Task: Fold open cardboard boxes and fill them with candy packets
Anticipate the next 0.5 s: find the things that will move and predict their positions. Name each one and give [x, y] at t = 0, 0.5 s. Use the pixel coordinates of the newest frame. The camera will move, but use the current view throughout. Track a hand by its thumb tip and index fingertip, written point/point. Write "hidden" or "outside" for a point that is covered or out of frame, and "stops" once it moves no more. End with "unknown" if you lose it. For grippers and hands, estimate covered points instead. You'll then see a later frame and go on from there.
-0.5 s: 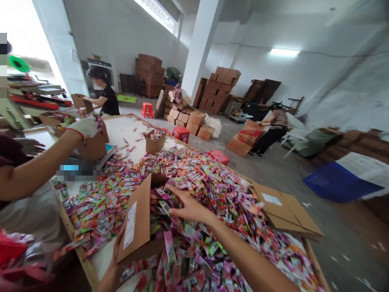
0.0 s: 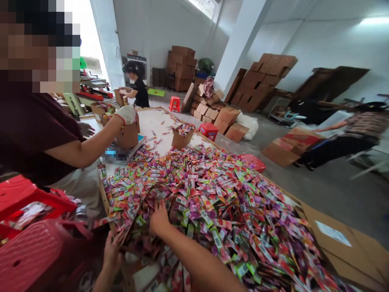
brown cardboard box with white label: [139, 223] [147, 222]
handful of candy packets: [157, 203] [148, 215]
left hand: [120, 229]/[120, 224] [126, 216]/[120, 209]
right hand: [146, 227]/[153, 205] [202, 218]/[198, 207]

